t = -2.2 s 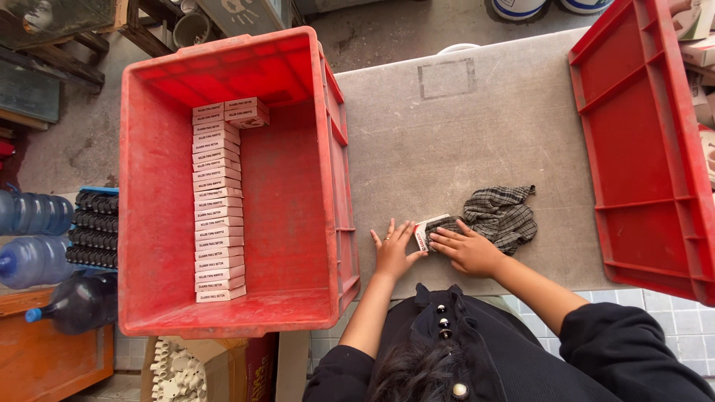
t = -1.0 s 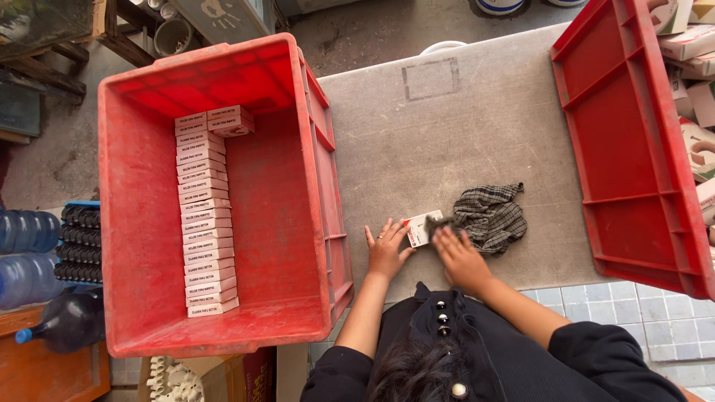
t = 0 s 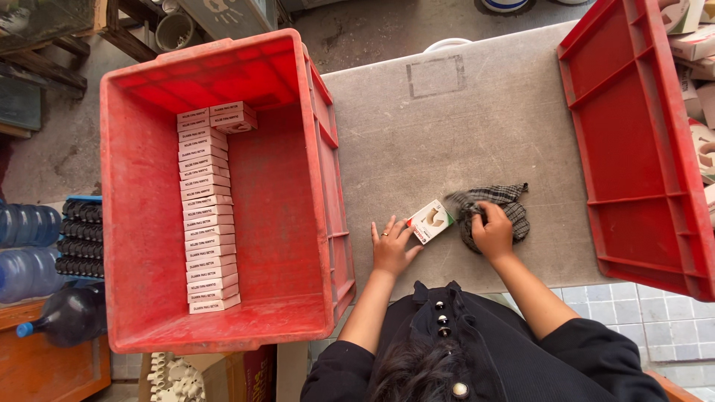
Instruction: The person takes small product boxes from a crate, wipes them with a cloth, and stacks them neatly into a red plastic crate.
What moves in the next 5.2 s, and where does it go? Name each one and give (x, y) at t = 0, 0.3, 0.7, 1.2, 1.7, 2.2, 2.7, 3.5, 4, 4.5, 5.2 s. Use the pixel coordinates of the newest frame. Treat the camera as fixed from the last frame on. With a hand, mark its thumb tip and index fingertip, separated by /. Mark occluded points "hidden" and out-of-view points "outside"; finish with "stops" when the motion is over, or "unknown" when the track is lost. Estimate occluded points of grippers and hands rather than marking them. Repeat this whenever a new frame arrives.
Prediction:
left hand: (420, 250)/(415, 229) (422, 248)/(415, 229) (421, 247)/(414, 229) (411, 231)/(411, 221) (411, 235)/(405, 219) (416, 230)/(401, 206) (417, 229)/(403, 204) (423, 241)/(398, 204) (417, 243)/(394, 206) stops
right hand: (477, 214)/(475, 202) (433, 243)/(423, 226) (444, 244)/(425, 220) (445, 222)/(429, 213) (421, 248)/(399, 226) (438, 242)/(419, 212) (448, 236)/(431, 204) (430, 235)/(419, 208) (418, 250)/(399, 220) (421, 251)/(399, 225) (428, 244)/(420, 211)

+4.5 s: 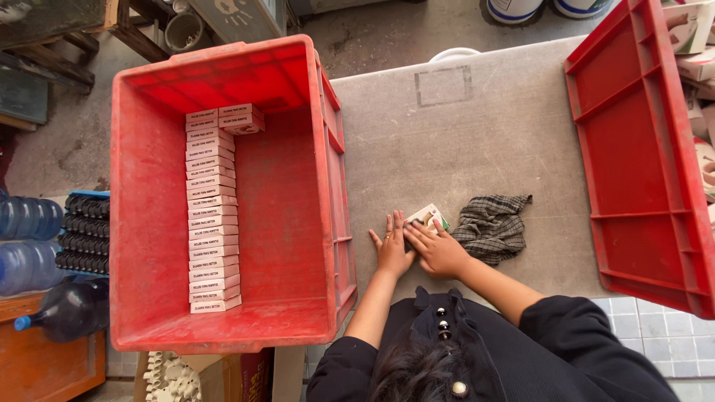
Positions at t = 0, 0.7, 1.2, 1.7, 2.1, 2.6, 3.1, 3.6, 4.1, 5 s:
small white product box: (426, 221) (423, 222) (420, 224) (420, 224) (421, 222) (420, 210) (419, 210) (415, 213) (417, 212) (407, 218)
left hand: (416, 251)/(397, 211) (420, 250)/(399, 210) (417, 251)/(399, 212) (417, 249)/(399, 212) (423, 249)/(401, 211) (414, 237)/(397, 205) (408, 233)/(394, 204) (409, 233)/(392, 203) (417, 228)/(397, 202) (409, 239)/(383, 203)
right hand: (424, 258)/(402, 231) (431, 251)/(424, 218) (418, 243)/(417, 212) (414, 241)/(416, 210) (455, 230)/(435, 214) (419, 233)/(400, 212) (419, 241)/(397, 218) (427, 229)/(406, 212) (442, 210)/(425, 191) (433, 231)/(411, 203)

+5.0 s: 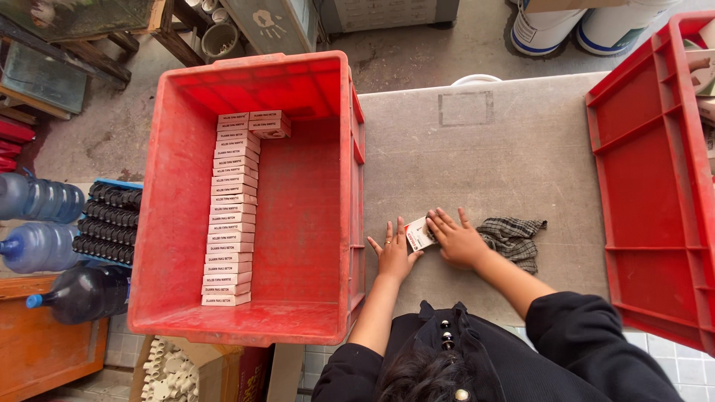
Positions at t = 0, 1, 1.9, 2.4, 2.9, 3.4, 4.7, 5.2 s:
small white product box: (421, 233) (429, 233) (437, 227) (334, 268) (185, 264) (263, 160) (268, 142) (267, 139)
left hand: (421, 255)/(399, 217) (429, 255)/(400, 222) (411, 253)/(415, 233) (328, 281)/(333, 228) (224, 313)/(162, 267) (271, 162)/(258, 157) (278, 153)/(275, 156) (268, 154)/(269, 159)
right hand: (446, 249)/(426, 219) (483, 246)/(463, 231) (474, 235)/(463, 206) (367, 317)/(342, 303) (275, 293)/(266, 247) (277, 156)/(290, 154) (284, 130)/(291, 130) (294, 138)/(310, 145)

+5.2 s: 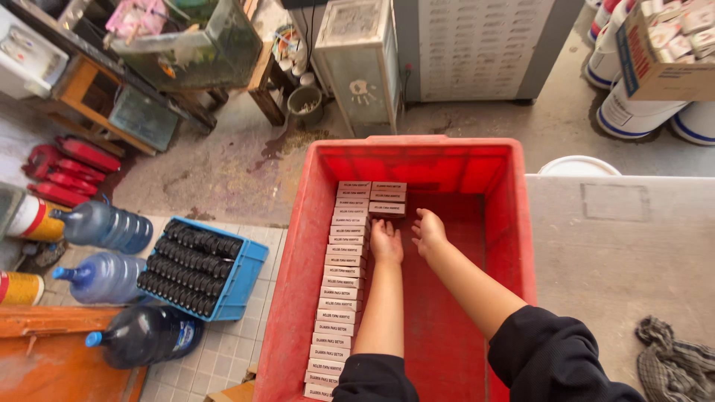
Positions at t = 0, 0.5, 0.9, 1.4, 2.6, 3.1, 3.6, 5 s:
small white product box: hidden outside outside outside (585, 321) (560, 344) (565, 349) (570, 344)
left hand: (381, 219)/(373, 222) (528, 224)/(504, 208) outside outside (601, 333)/(559, 310) (556, 354)/(522, 328) (562, 370)/(539, 329) (566, 370)/(541, 327)
right hand: (416, 207)/(423, 213) (583, 252)/(555, 237) outside outside (585, 343)/(594, 311) (621, 324)/(635, 291) (569, 375)/(558, 349) (585, 357)/(566, 344)

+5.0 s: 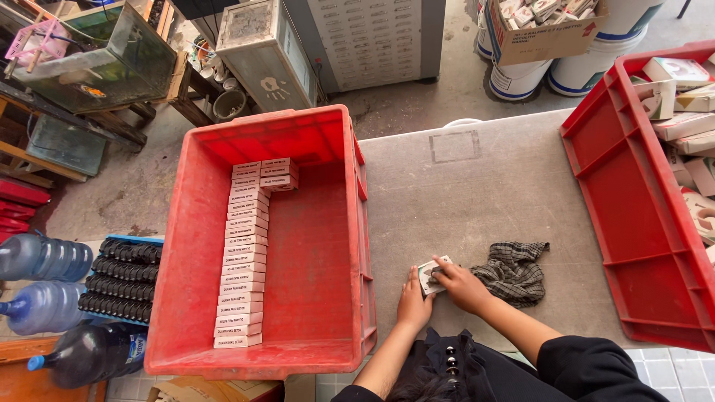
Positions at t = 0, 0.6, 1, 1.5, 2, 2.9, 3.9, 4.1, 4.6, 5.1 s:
small white product box: (436, 275) (441, 268) (444, 269) (443, 266) (440, 267) (446, 268) stops
left hand: (434, 296)/(415, 266) (435, 294)/(422, 263) (442, 289)/(424, 258) (442, 287)/(426, 257) (441, 286)/(426, 258) (443, 290)/(426, 259) (438, 293)/(425, 261) (439, 291)/(424, 260) (441, 291)/(425, 260) (447, 286)/(423, 258)
right hand: (449, 283)/(434, 276) (438, 287)/(438, 261) (453, 276)/(452, 250) (449, 277)/(447, 251) (440, 279)/(433, 255) (455, 291)/(445, 264) (456, 306)/(437, 280) (455, 287)/(442, 263) (451, 270)/(445, 244) (487, 262)/(472, 246)

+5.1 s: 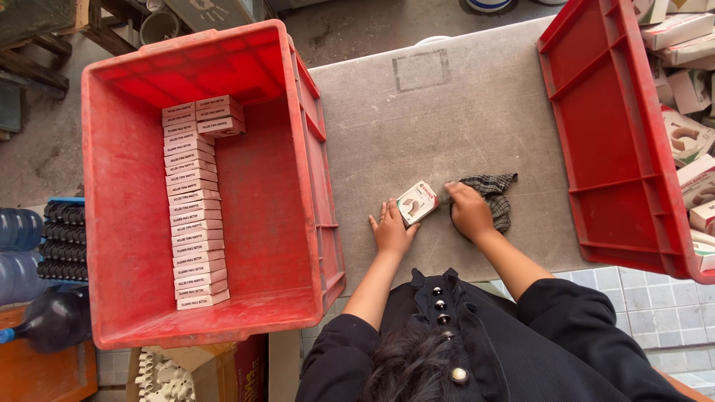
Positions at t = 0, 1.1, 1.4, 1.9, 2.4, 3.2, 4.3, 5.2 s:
left hand: (419, 227)/(394, 200) (405, 212)/(398, 195) (409, 210)/(401, 191) (402, 207)/(396, 196) (405, 209)/(391, 206) (407, 221)/(388, 195) (410, 221)/(387, 192) (407, 208)/(390, 196)
right hand: (459, 199)/(444, 184) (410, 218)/(393, 193) (412, 211)/(408, 179) (401, 212)/(390, 187) (457, 187)/(445, 167) (420, 210)/(414, 185) (414, 215)/(402, 194) (445, 188)/(434, 176)

